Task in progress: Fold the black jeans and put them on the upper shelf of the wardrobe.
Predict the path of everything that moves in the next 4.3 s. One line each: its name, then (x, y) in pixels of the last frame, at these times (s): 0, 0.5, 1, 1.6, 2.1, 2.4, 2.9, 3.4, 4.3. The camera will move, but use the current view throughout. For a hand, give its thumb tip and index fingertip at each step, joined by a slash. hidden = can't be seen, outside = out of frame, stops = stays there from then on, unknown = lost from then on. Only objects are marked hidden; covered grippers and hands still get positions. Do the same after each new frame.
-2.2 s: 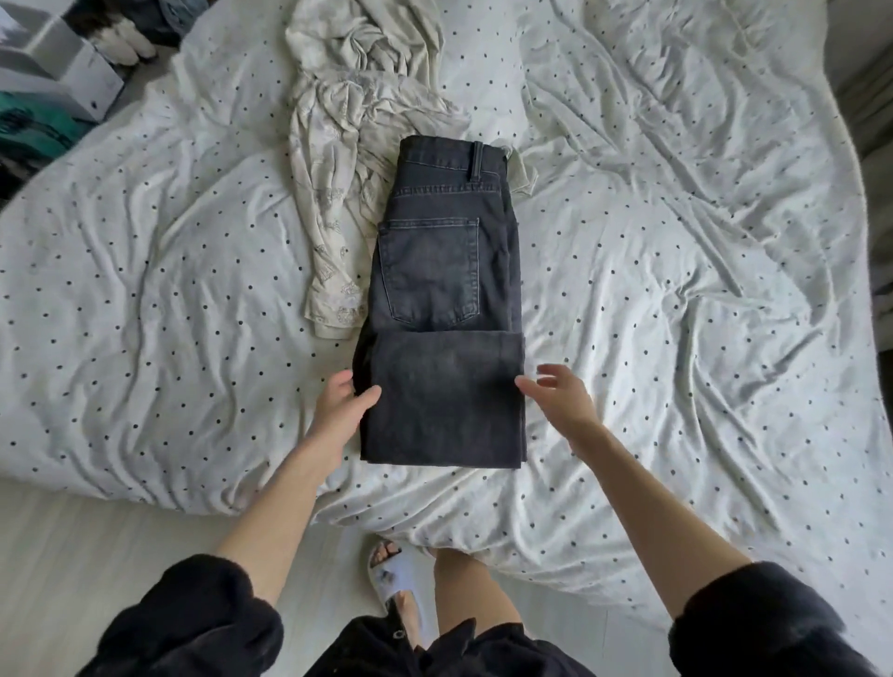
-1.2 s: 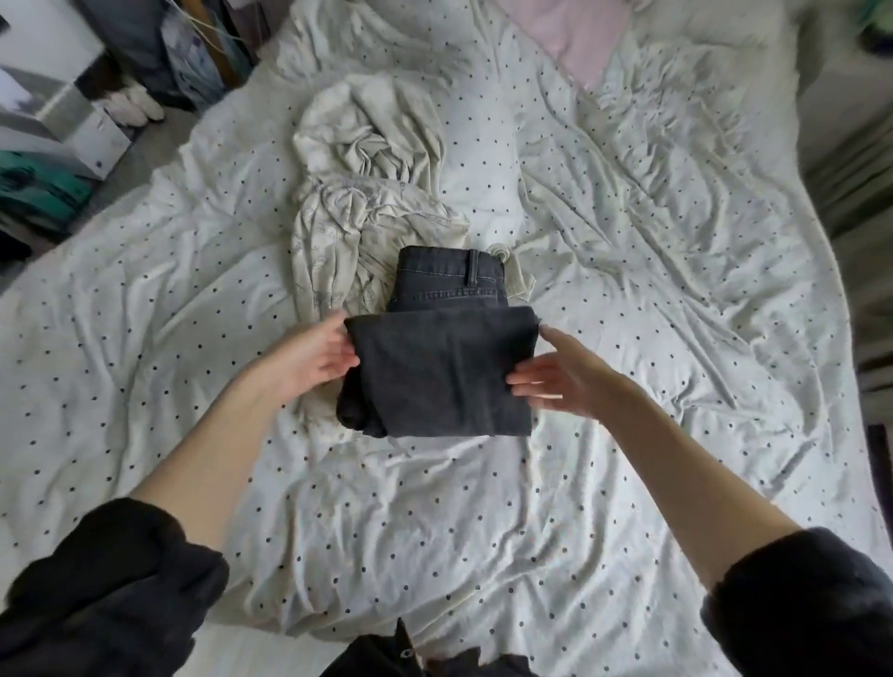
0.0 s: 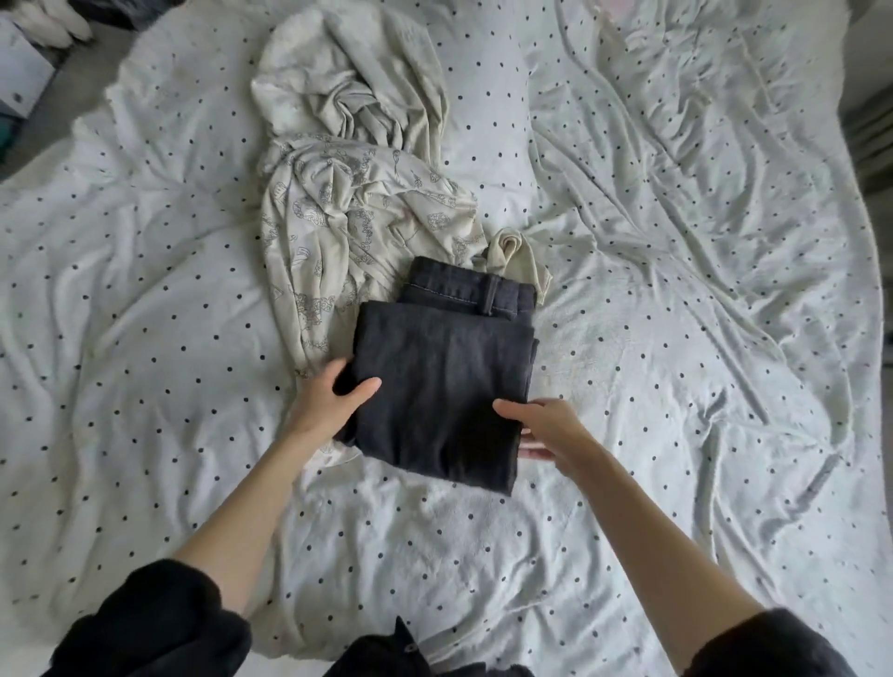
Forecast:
black jeans: (444, 380) (443, 431) (443, 429) (504, 430) outside outside hidden hidden hidden
left hand: (379, 378)/(362, 359) (362, 423)/(312, 404) (380, 462)/(384, 458) (420, 404)/(420, 391) outside outside unknown
right hand: (493, 405)/(500, 418) (561, 388)/(567, 390) (504, 345)/(512, 343) (644, 418)/(637, 402) outside unknown

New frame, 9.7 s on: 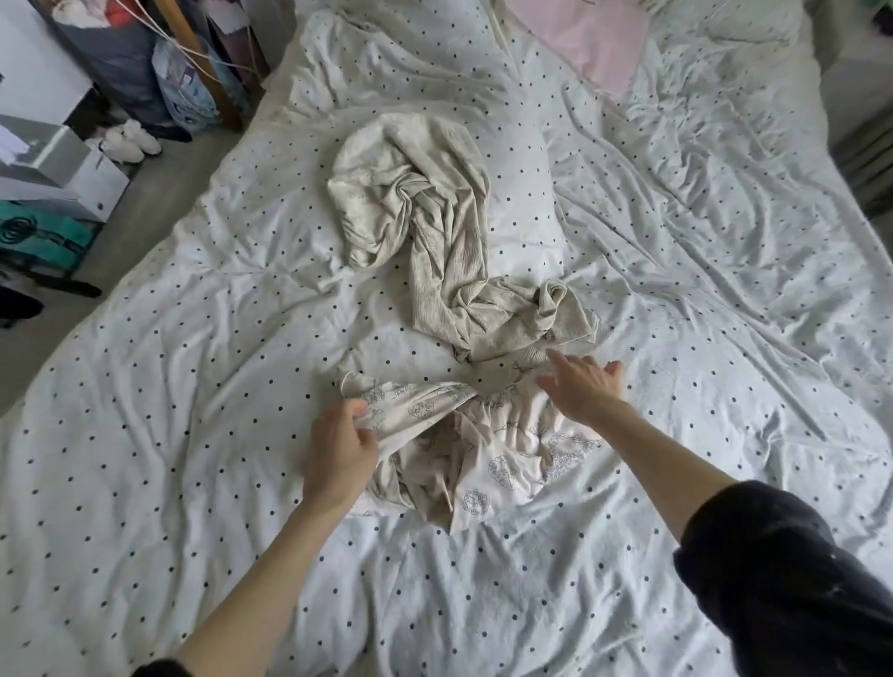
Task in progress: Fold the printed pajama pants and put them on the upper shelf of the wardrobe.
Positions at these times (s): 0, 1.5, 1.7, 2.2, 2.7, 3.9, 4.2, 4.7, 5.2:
cream printed pajama pants: (467, 449) (463, 471) (476, 481) (520, 521) (652, 502) outside outside (755, 422) (667, 434)
left hand: (359, 427)/(362, 406) (556, 586)/(584, 600) (576, 470)/(569, 458) (605, 499)/(605, 450) (857, 374)/(853, 382) unknown
right hand: (535, 375)/(543, 353) (604, 594)/(616, 593) (630, 616)/(630, 601) outside outside unknown

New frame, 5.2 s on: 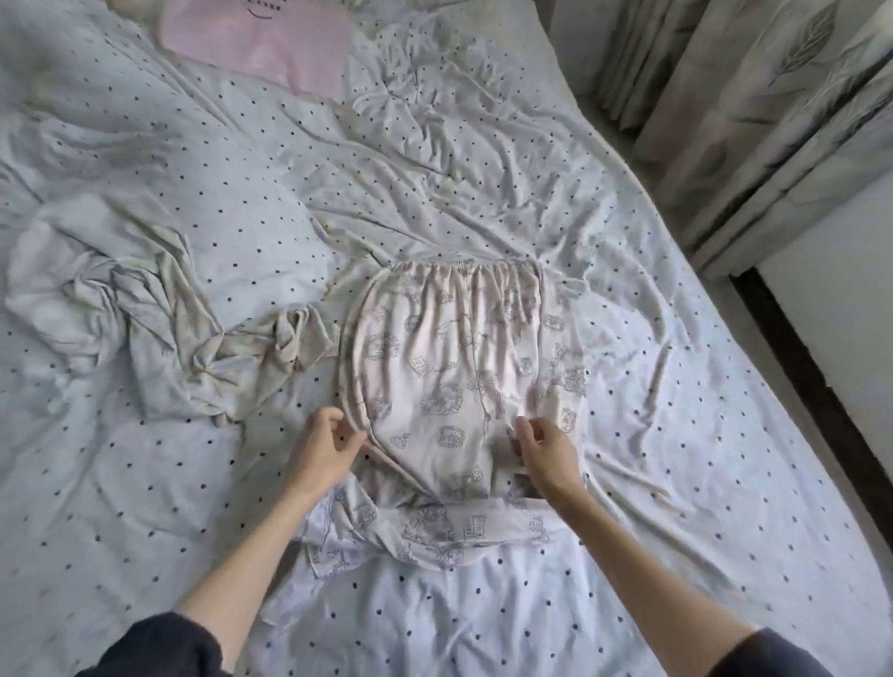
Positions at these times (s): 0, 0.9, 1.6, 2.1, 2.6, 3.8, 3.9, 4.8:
cream printed pajama pants: (446, 412) (479, 463) (513, 473) (518, 473) (521, 479) (583, 548) (579, 547) (523, 508)
left hand: (364, 432)/(345, 422) outside/(473, 604) (638, 597)/(627, 613) (623, 672)/(595, 613) (604, 656)/(605, 638) outside outside (344, 623)/(328, 577)
right hand: (518, 418)/(512, 437) outside (696, 656)/(675, 645) (719, 645)/(703, 653) (720, 658)/outside outside outside (464, 637)/(462, 611)

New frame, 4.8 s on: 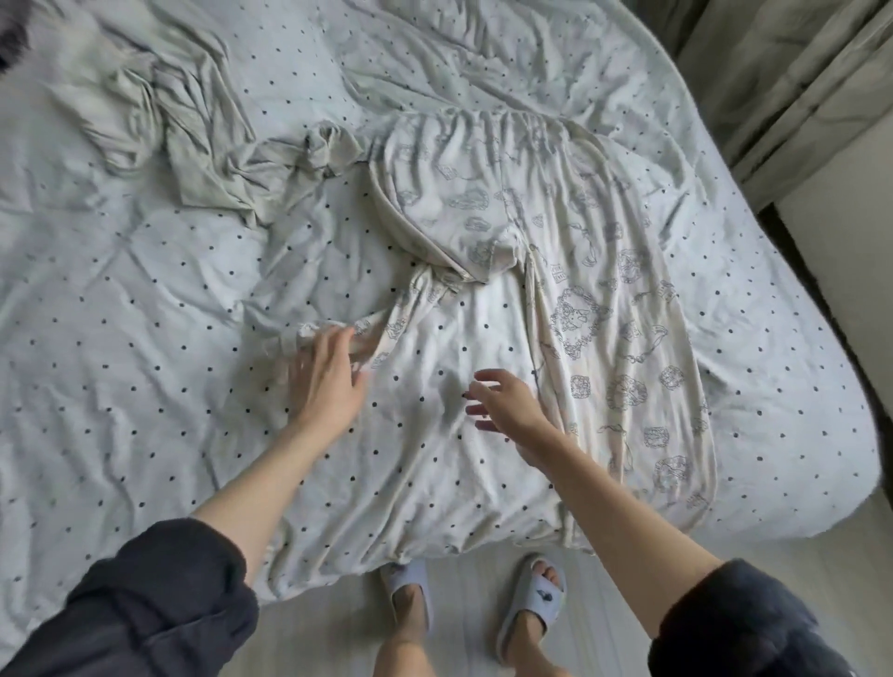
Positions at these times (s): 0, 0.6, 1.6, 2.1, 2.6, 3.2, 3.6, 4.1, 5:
cream printed pajama pants: (537, 265) (490, 247) (469, 275) (466, 286) (458, 306) (475, 357) (458, 363) (456, 362) (612, 353)
left hand: (359, 376)/(347, 338) (312, 469)/(317, 476) (260, 462)/(269, 459) (323, 415)/(319, 426) (302, 448)/(308, 455) (328, 628)/(324, 618) (348, 647)/outside (356, 662)/outside (712, 575)/(699, 571)
right hand: (471, 384)/(470, 376) (423, 374)/(415, 384) (381, 406)/(373, 413) (369, 414)/(380, 420) (421, 481)/(430, 493) (449, 612)/(454, 623) (404, 563)/(405, 569) (391, 525)/(388, 541) (728, 494)/(748, 505)

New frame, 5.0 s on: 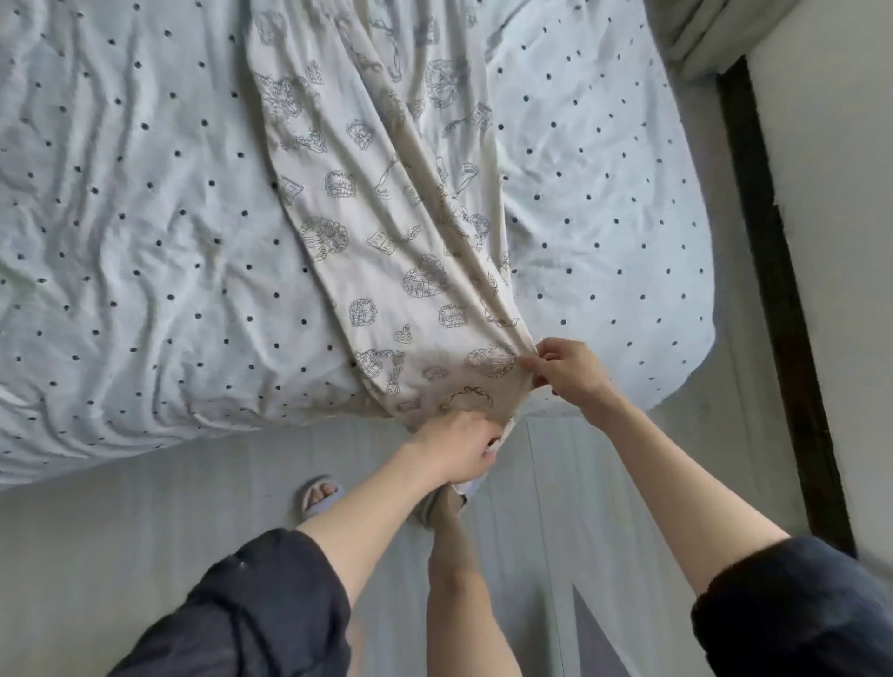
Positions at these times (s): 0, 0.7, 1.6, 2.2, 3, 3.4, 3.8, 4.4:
cream printed pajama pants: (398, 195) (385, 159) (353, 45) (374, 24) (383, 74) (394, 137) (394, 155) (403, 164)
left hand: (490, 440)/(484, 437) (210, 42)/(222, 34) outside outside (305, 61)/(291, 31) (313, 178)/(305, 170) (356, 314)/(350, 316) (366, 360)/(363, 358)
right hand: (524, 361)/(533, 371) (402, 57)/(406, 77) outside outside (445, 34)/(454, 48) (492, 154)/(497, 175) (494, 300)/(501, 305) (507, 350)/(518, 354)

